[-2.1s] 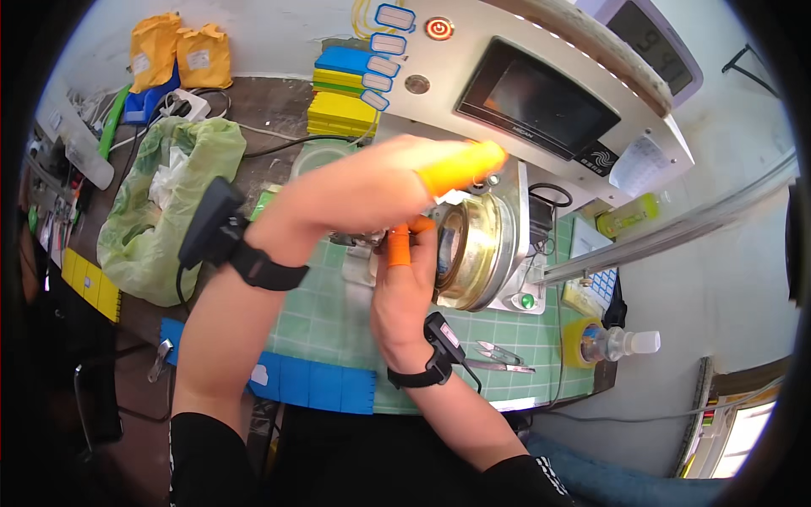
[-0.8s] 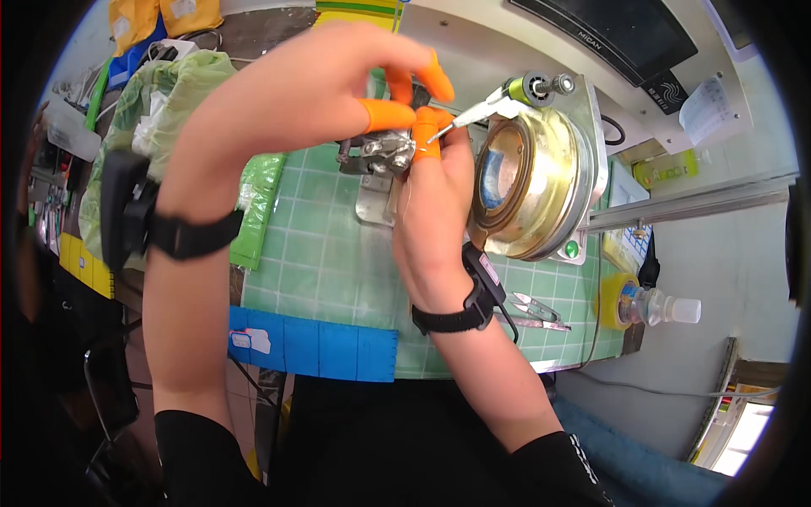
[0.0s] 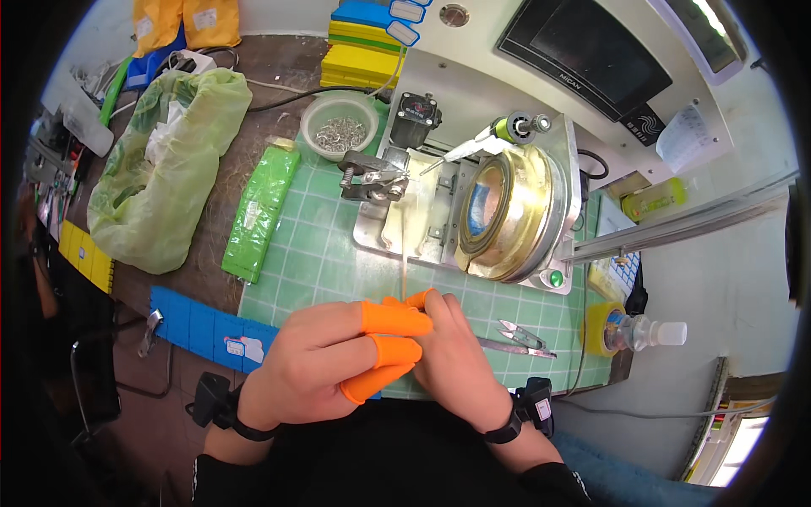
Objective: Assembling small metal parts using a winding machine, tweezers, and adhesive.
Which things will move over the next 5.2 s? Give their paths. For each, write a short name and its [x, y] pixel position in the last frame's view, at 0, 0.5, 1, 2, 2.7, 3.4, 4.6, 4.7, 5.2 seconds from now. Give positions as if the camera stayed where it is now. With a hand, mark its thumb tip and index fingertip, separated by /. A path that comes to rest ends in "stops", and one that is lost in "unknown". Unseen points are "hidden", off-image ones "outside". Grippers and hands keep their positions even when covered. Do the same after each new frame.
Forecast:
thin wooden stick: [404, 260] [402, 263] [436, 257] [402, 272] [400, 293] stops
left hand: [400, 359]/[407, 349] [380, 353]/[383, 340] [374, 343]/[376, 335] [372, 340]/[375, 329] [303, 119]/[312, 113] [310, 143]/[317, 133] [332, 153]/[338, 141] [334, 155]/[340, 143] [341, 151]/[347, 139]
right hand: [420, 341]/[395, 306] [406, 300]/[394, 274] [430, 318]/[432, 278] [403, 360]/[409, 309] [583, 330]/[582, 307] [568, 329]/[554, 319] [566, 324]/[553, 318] stops

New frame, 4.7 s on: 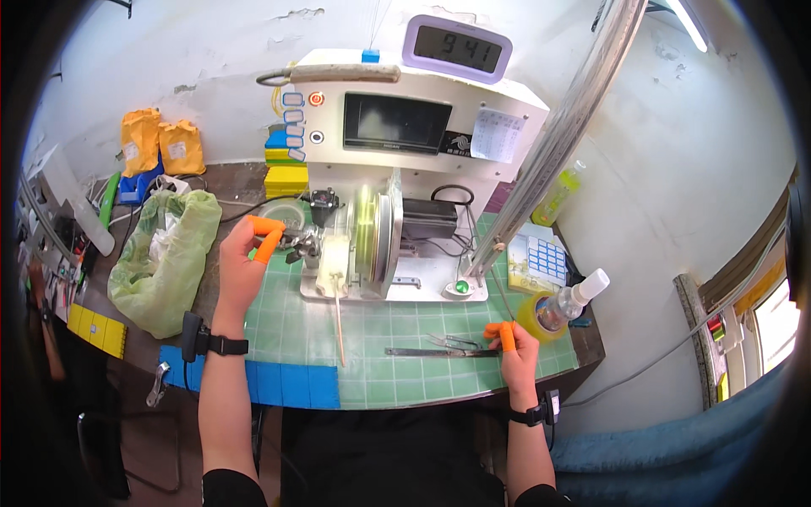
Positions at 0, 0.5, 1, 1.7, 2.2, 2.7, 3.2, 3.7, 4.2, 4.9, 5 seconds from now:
small metal thread snips: [454, 341] [454, 341] [454, 341] [454, 341] [454, 341] [450, 342] [454, 345] [469, 328] stops
right hand: [502, 327]/[490, 327] [506, 323]/[494, 323] [511, 322]/[499, 319] [507, 319]/[496, 319] [496, 329]/[487, 326] [472, 348]/[474, 334] [474, 349]/[475, 339] [487, 341]/[486, 335] [493, 344]/[487, 337] [491, 337]/[488, 331] [486, 336]/[484, 329]

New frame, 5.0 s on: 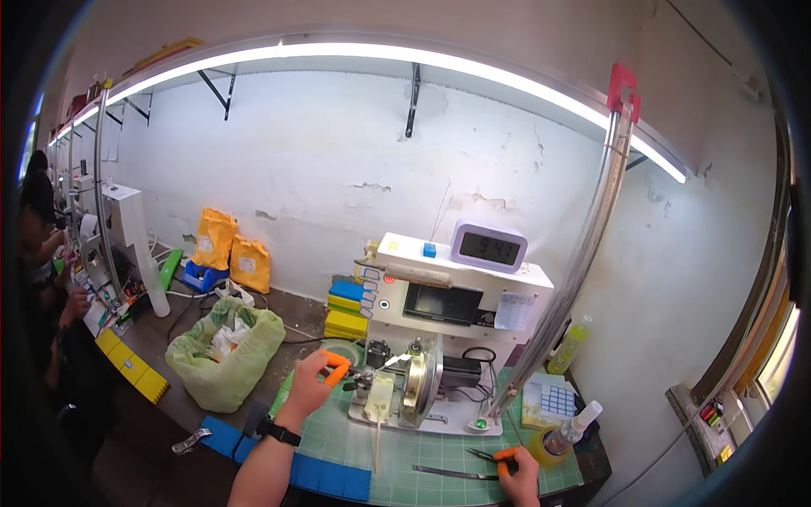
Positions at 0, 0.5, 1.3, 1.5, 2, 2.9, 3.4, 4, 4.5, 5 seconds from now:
small metal thread snips: [487, 456] [487, 457] [486, 459] [483, 461] [439, 472] [382, 389] [380, 392] [373, 409] [454, 458] [465, 451]
left hand: [344, 370]/[346, 365] [344, 370]/[346, 364] [349, 371]/[350, 365] [354, 376]/[357, 368] [370, 376]/[370, 375] [372, 381]/[375, 377] [371, 380]/[374, 376] [365, 377]/[368, 374] [317, 379]/[319, 374] [277, 401]/[287, 395]
right hand: [500, 464]/[499, 458] [496, 465]/[494, 458] [493, 469]/[495, 462] [494, 467]/[494, 460] [449, 485]/[441, 483] [399, 400]/[377, 403] [395, 398]/[373, 399] [386, 418]/[361, 439] [451, 473]/[447, 466] [461, 470]/[461, 453]

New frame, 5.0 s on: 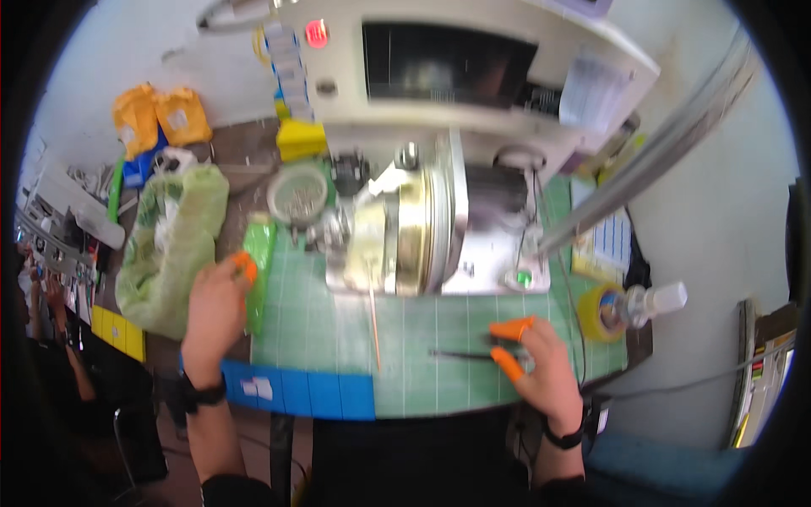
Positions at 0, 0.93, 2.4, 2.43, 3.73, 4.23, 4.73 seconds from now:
left hand: [240, 286]/[251, 271] [190, 295]/[184, 266] [204, 289]/[197, 257] [204, 290]/[197, 259] [280, 266]/[280, 223] [320, 249]/[331, 197] [315, 245]/[331, 214]
right hand: [496, 359]/[497, 332] [617, 496]/[555, 491] [512, 366]/[499, 214] [522, 370]/[510, 217] [328, 316]/[333, 257] [357, 229]/[357, 224] [356, 228]/[356, 222]

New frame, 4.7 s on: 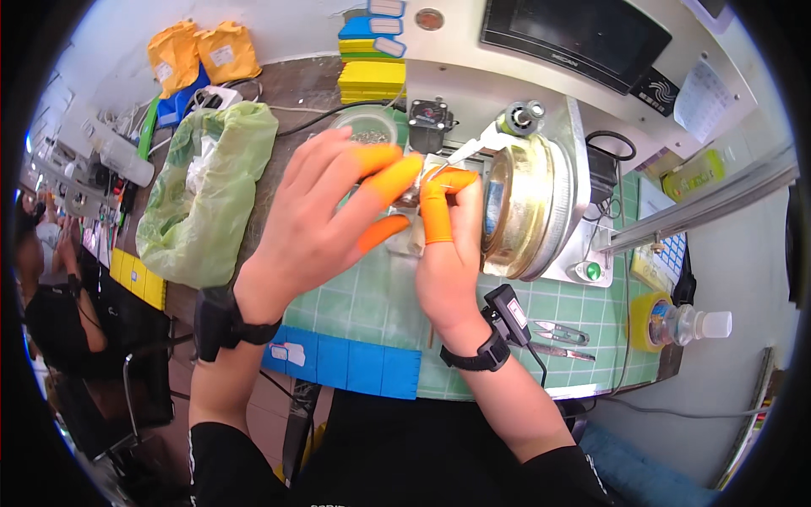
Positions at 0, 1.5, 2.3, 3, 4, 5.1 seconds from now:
white glue bottle: [711, 326] [711, 326] [750, 354] [565, 207] [614, 335] [713, 318]
tiny metal part with thread: [426, 181] [407, 222] [419, 235] [431, 248] hidden hidden
left hand: [373, 204]/[399, 169] [384, 210]/[386, 206] [415, 241]/[414, 231] [414, 247]/[411, 235] [409, 246]/[408, 230] [375, 239]/[365, 223]
right hand: [425, 188]/[425, 181] [445, 403]/[437, 400] [771, 370]/[775, 307] [498, 234]/[559, 115] [622, 379]/[597, 295] [563, 366]/[567, 349]

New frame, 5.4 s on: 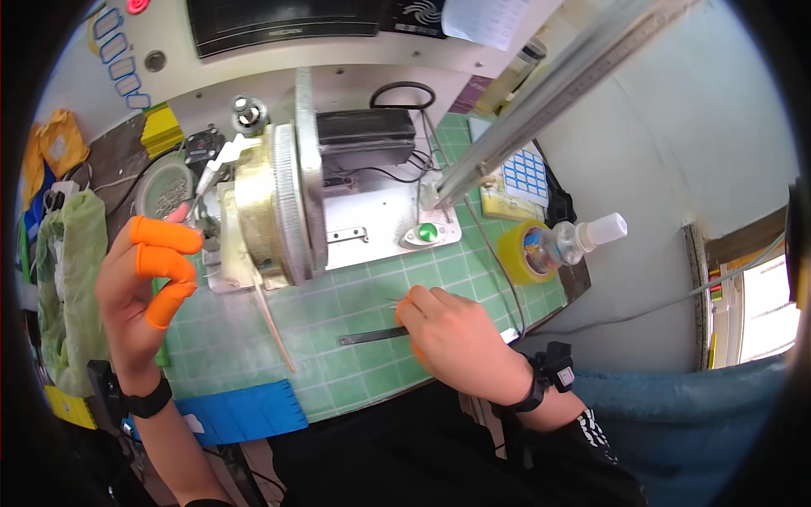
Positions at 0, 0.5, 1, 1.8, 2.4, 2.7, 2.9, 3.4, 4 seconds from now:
long dark metal tweezers: [390, 333] [575, 328] [268, 253] [258, 281] [285, 284] [418, 351] [380, 347] [384, 356] [384, 356]
left hand: [195, 288]/[183, 275] [213, 282]/[201, 274] [214, 281]/[200, 267] [212, 279]/[200, 267] [205, 281]/[192, 271] [211, 283]/[198, 274] [200, 288]/[189, 281] [251, 271]/[240, 258] unknown
right hand: [422, 333]/[412, 317] [504, 337]/[514, 310] [248, 273]/[232, 232] [245, 306]/[230, 250] [246, 300]/[219, 258] [433, 357]/[420, 343] [417, 345]/[402, 332] [515, 159]/[525, 148] [502, 219]/[508, 201]

